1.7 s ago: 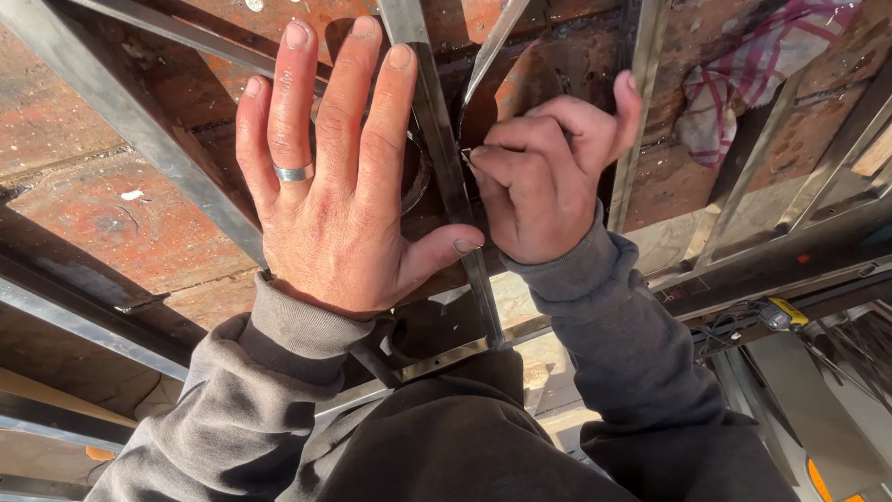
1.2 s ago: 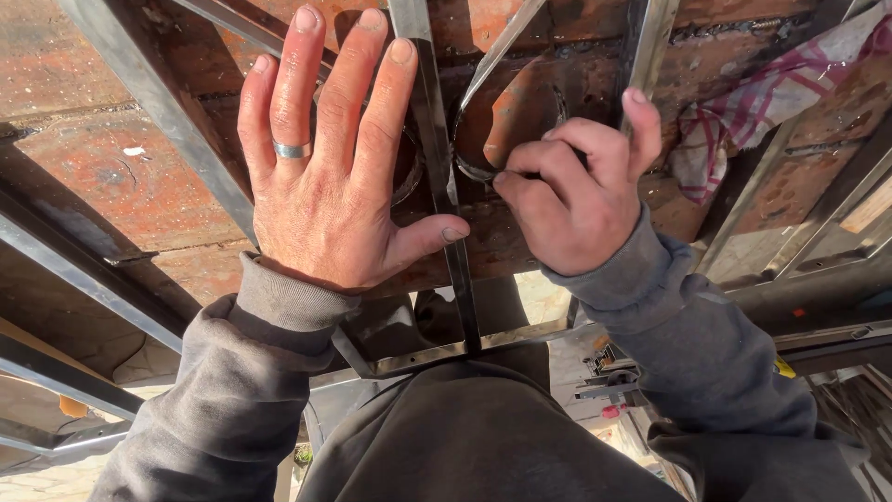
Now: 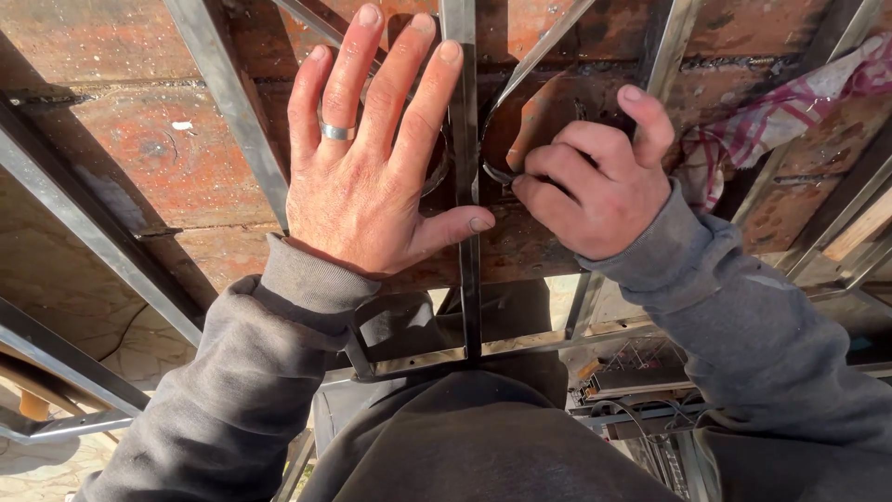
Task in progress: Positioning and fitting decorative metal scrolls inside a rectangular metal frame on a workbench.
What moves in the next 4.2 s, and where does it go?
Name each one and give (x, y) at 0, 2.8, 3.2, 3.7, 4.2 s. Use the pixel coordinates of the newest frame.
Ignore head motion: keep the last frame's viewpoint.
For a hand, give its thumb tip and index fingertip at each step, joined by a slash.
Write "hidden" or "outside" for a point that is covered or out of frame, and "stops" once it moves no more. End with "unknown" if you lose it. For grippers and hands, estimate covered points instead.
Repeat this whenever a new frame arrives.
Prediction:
red and white checkered rag: (774, 119) outside (759, 187) stops
small piece of dark sandpaper: (509, 187) hidden (754, 298) (763, 278) hidden
left hand: (482, 225)/(443, 48) (790, 190)/(801, 149) outside unknown

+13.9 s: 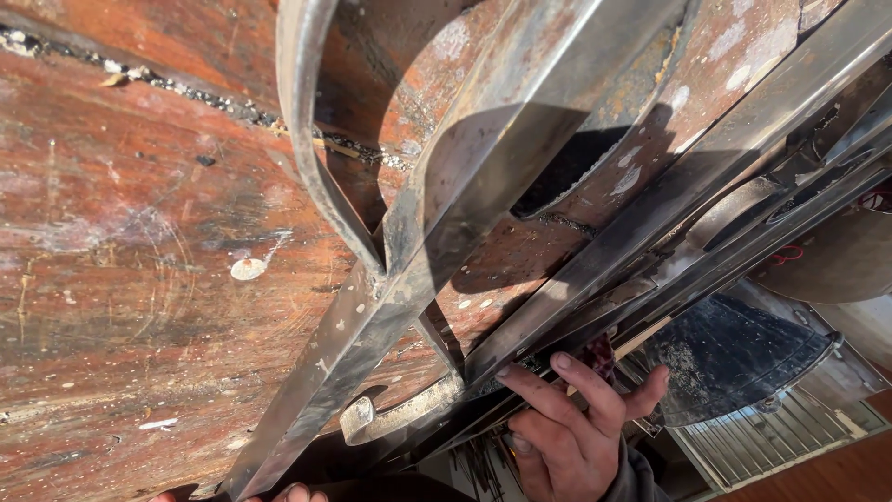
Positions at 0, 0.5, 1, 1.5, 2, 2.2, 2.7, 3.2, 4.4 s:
red and white checkered rag: (599, 356) (599, 356) (599, 356) (599, 356) (592, 409) (580, 413) (629, 380) (670, 353) (678, 320)
small piece of dark sandpaper: hidden hidden (600, 457) outside outside outside outside outside hidden
right hand: (521, 426)/(527, 427) (677, 364)/(672, 362) (630, 463)/(619, 455) (585, 444)/(604, 429) (700, 411)/(717, 407) (614, 389)/(634, 369) (504, 418)/(502, 416) (755, 413)/(788, 405) (519, 358)/(515, 343)

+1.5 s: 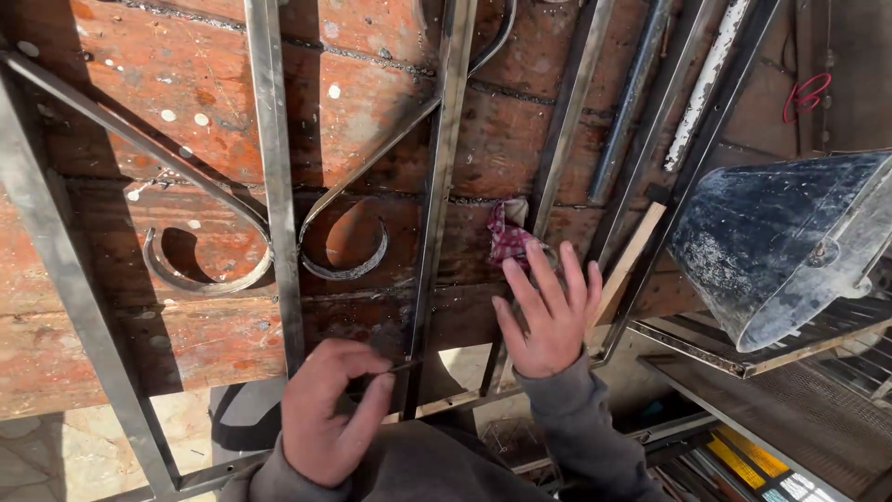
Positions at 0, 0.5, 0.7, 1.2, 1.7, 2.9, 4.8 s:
red and white checkered rag: (511, 234) (481, 259) (480, 274) (550, 237) (613, 204) (637, 185) (637, 185)
small piece of dark sandpaper: (401, 367) (271, 406) (248, 415) (206, 410) (225, 387) hidden hidden
left hand: (390, 385)/(384, 372) (251, 422)/(239, 417) (237, 428)/(224, 420) (195, 423)/(173, 417) (214, 399)/(188, 391) (140, 367)/(110, 355) (116, 339)/(77, 323)
right hand: (496, 301)/(503, 274) (450, 140)/(441, 116) (380, 162)/(373, 126) (297, 226)/(275, 212) (626, 172)/(645, 137) (308, 176)/(281, 153) (309, 175)/(307, 150)

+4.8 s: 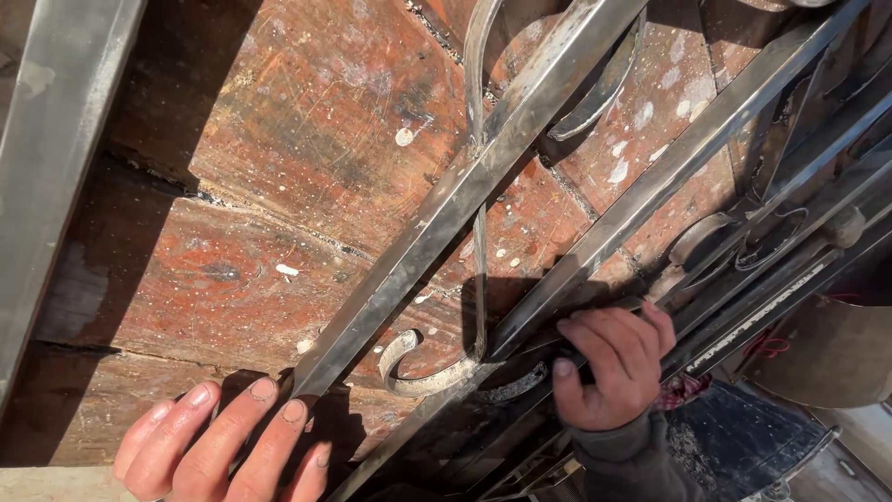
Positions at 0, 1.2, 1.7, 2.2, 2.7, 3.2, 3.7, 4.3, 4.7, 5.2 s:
left hand: (317, 444)/(294, 418) (305, 427)/(260, 394) (296, 416)/(233, 383) unknown
right hand: (563, 351)/(565, 324) (582, 354)/(585, 321) (599, 358)/(594, 334) (592, 376)/(616, 346) (686, 401)/(705, 385) (622, 420)/(636, 401) (630, 420)/(651, 398) (651, 436)/(684, 408) (648, 444)/(681, 410) (656, 466)/(681, 420)

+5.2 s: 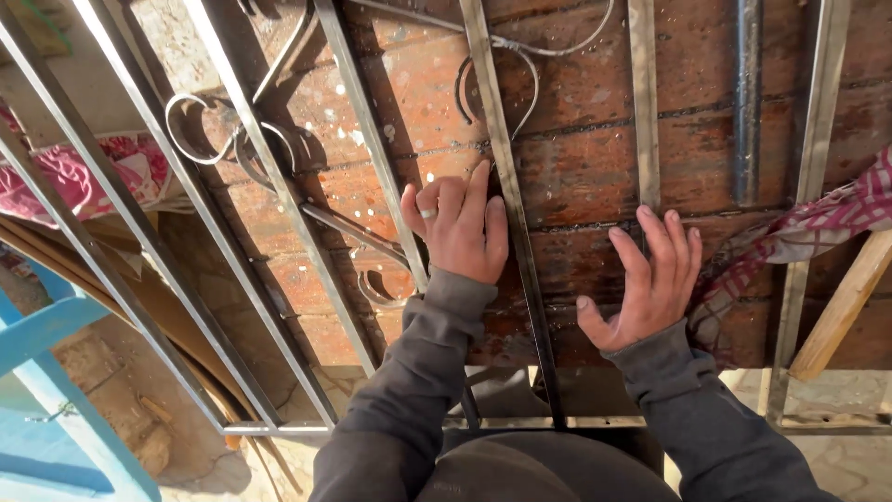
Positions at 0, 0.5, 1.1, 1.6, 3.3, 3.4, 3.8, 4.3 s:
red and white checkered rag: (801, 234) (801, 234) (801, 234) (801, 234) hidden hidden outside outside
small piece of dark sandpaper: hidden hidden hidden hidden hidden hidden outside (760, 375)
left hand: (487, 214)/(471, 174) (466, 240)/(457, 205) (499, 221)/(483, 194) (463, 249)/(459, 221) outside outside outside (738, 397)/(733, 360)
right hand: (578, 290)/(615, 230) (584, 299)/(616, 233) (598, 309)/(624, 239) (605, 314)/(632, 246) (834, 194)/(853, 163) (865, 191)/(855, 163) outside outside

